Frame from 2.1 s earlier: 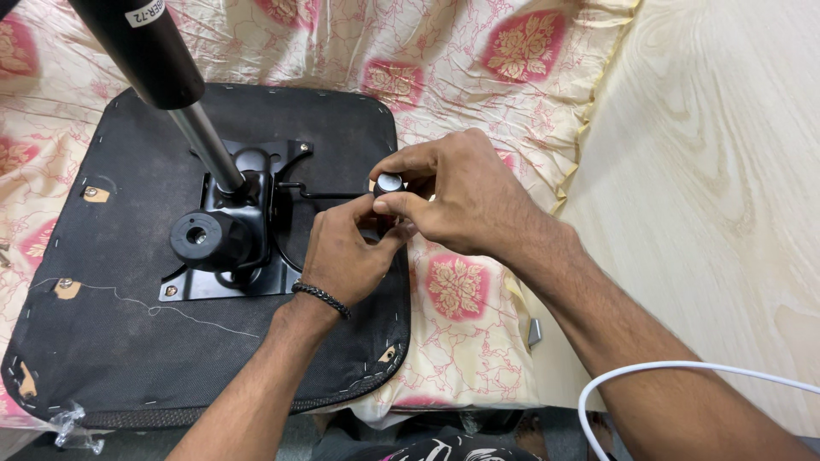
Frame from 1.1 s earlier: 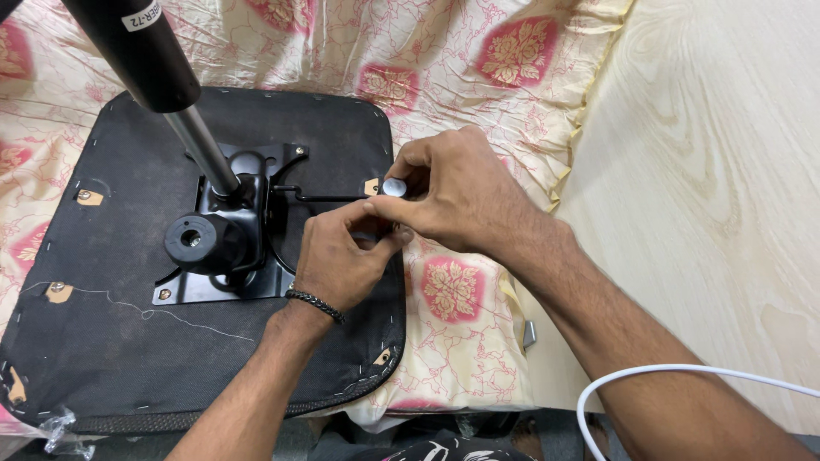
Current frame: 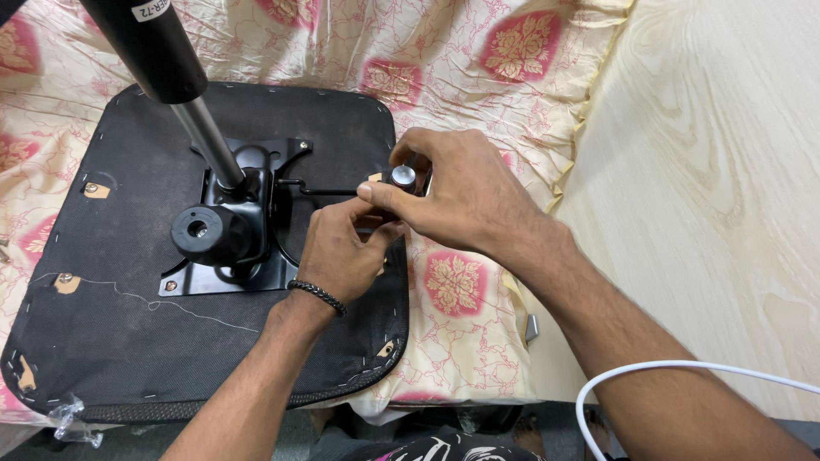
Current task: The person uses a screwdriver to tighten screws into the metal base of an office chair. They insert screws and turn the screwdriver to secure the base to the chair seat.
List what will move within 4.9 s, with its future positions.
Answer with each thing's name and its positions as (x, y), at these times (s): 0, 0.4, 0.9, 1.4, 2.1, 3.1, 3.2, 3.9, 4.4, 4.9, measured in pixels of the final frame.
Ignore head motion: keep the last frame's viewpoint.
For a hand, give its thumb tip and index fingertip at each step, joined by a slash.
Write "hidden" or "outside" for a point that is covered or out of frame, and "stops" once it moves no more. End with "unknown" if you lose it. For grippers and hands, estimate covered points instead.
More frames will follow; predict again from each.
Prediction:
red and black screwdriver: (401, 183) (403, 188) (407, 196) (407, 193) (437, 179) (402, 191) (396, 190) (383, 165) (368, 172) (364, 173)
left hand: (398, 223)/(398, 212) (403, 230)/(398, 213) (404, 230)/(401, 216) (405, 230)/(403, 214) (376, 293)/(382, 265) (337, 201)/(343, 198) (342, 198)/(349, 193) (313, 202)/(317, 196) (251, 214)/(241, 205) (228, 207)/(217, 193)
right hand: (374, 192)/(404, 174) (384, 201)/(423, 189) (387, 185)/(446, 202) (387, 184)/(445, 201) (480, 157)/(473, 170) (473, 161)/(452, 179) (471, 160)/(451, 179) (456, 130)/(431, 153) (421, 137)/(410, 154) (423, 137)/(409, 161)

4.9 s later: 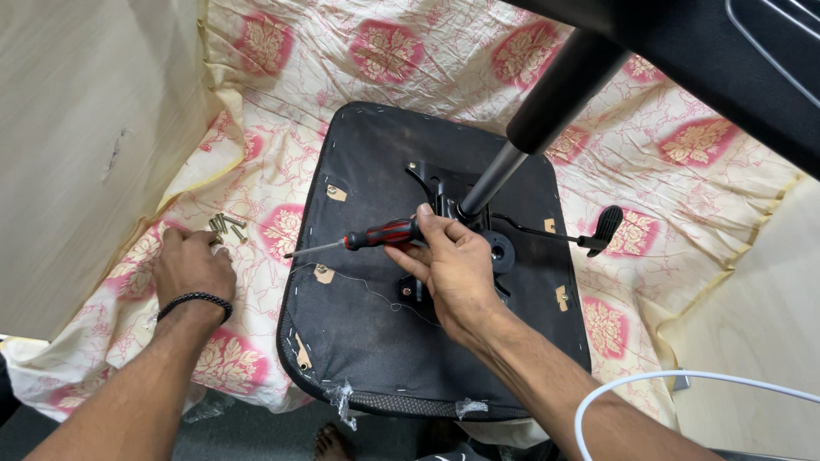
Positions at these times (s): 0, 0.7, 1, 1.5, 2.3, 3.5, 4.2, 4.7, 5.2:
red and black screwdriver: (363, 239) (372, 224) (409, 211) (485, 210) (483, 167) (449, 180) (440, 171) (438, 171) (433, 170)
brass-colored screw: hidden (224, 231) (279, 223) (371, 227) (417, 203) hidden (403, 222) stops
left hand: (222, 250)/(213, 234) (225, 236)/(218, 226) (288, 222)/(274, 218) (373, 224)/(371, 217) (414, 196)/(411, 187) (388, 216)/(382, 220) (401, 225)/(398, 221) stops
right hand: (426, 208)/(410, 229) (444, 196)/(424, 214) (489, 183)/(463, 202) (569, 175)/(530, 187) (546, 116)/(517, 142) (474, 132)/(467, 143) (455, 137)/(453, 138) (448, 140)/(444, 146) (428, 140)/(435, 121)

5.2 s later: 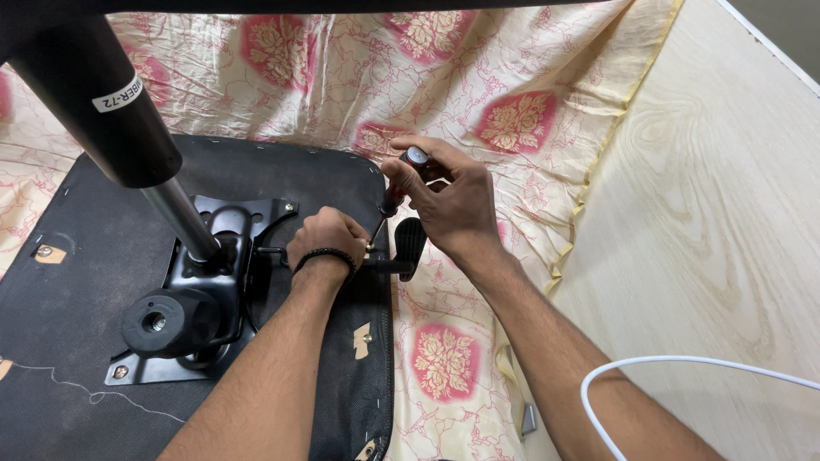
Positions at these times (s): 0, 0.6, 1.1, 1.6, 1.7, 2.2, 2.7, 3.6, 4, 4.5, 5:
red and black screwdriver: (393, 199) (397, 196) (386, 194) (380, 196) (385, 193) (390, 188) (390, 173) (383, 174) (390, 172) (385, 179) (382, 186)
left hand: (361, 246)/(366, 244) (371, 253)/(365, 242) (363, 247)/(367, 239) (359, 229)/(369, 211) (378, 222)/(381, 201) (391, 215)/(393, 196) (394, 207)/(383, 189) (389, 215)/(384, 196) (397, 216)/(380, 198) (387, 211)/(379, 178) (390, 219)/(373, 184)
right hand: (386, 168)/(395, 145) (379, 154)/(406, 161) (393, 180)/(381, 154) (371, 175)/(399, 164) (370, 170)/(418, 169) (401, 175)/(399, 121) (373, 182)/(399, 146) (372, 189)/(363, 151) (363, 194)/(386, 160) (371, 187)/(393, 153) (381, 187)/(375, 139)

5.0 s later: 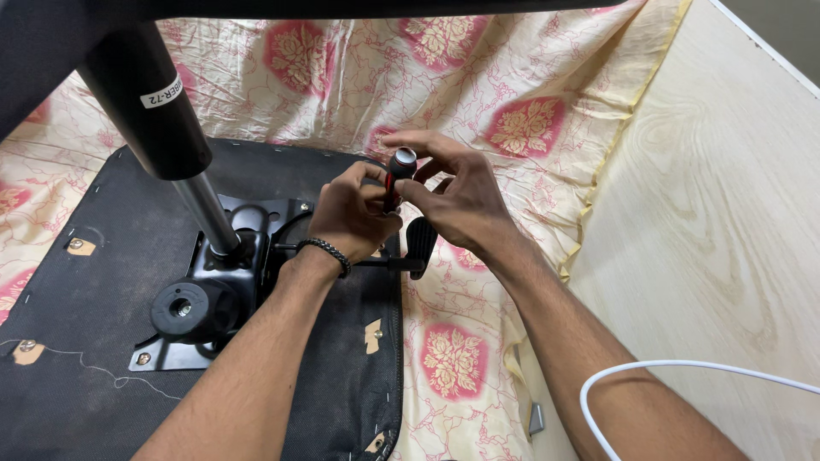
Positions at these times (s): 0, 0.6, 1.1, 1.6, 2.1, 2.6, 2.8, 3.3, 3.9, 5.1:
right hand: (392, 189)/(388, 145) (393, 198)/(391, 160) (387, 175)/(396, 141) (381, 185)/(409, 161) (382, 181)/(414, 158) (384, 181)/(408, 158) (384, 181)/(412, 160) (378, 185)/(409, 166) (383, 192)/(409, 164) (389, 183)/(400, 149)

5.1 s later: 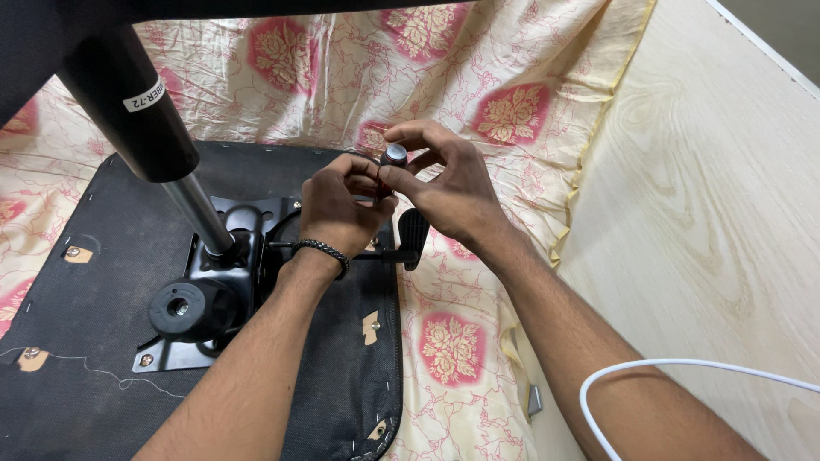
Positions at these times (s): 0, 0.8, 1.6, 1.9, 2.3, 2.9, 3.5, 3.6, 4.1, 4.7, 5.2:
right hand: (379, 174)/(388, 140) (378, 176)/(399, 151) (388, 168)/(386, 140) (374, 173)/(402, 154) (380, 173)/(396, 152) (383, 170)/(395, 149) (379, 176)/(392, 147) (372, 179)/(401, 155) (376, 176)/(403, 159) (377, 176)/(408, 159) (372, 177)/(397, 153)

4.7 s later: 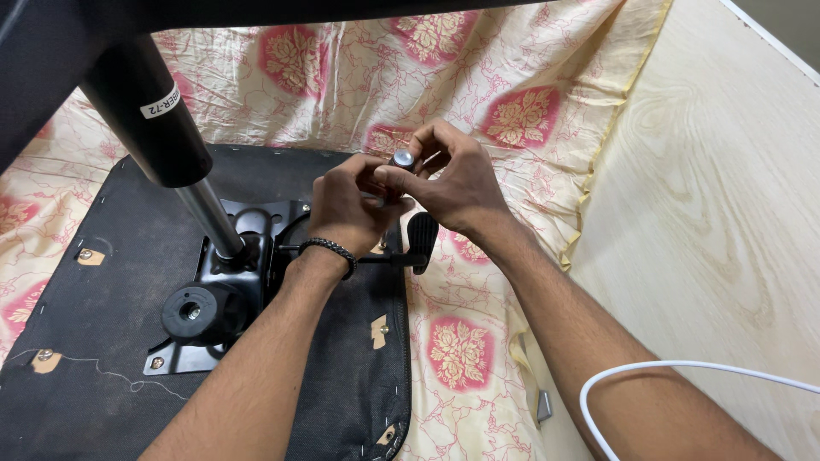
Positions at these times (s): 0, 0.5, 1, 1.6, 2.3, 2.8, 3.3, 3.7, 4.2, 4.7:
left hand: (410, 204)/(391, 173) (406, 203)/(393, 181) (408, 203)/(390, 166) (405, 202)/(394, 169) (407, 207)/(395, 179) (399, 199)/(390, 179) (402, 203)/(385, 179) (408, 210)/(398, 194) (404, 202)/(393, 183) (406, 203)/(385, 183)
right hand: (384, 180)/(415, 162) (379, 181)/(404, 157) (385, 173)/(410, 160) (386, 176)/(401, 155) (381, 180)/(398, 155) (385, 178)/(393, 151) (387, 181)/(391, 159) (386, 170)/(400, 159) (379, 183)/(395, 158) (378, 179)/(408, 169)

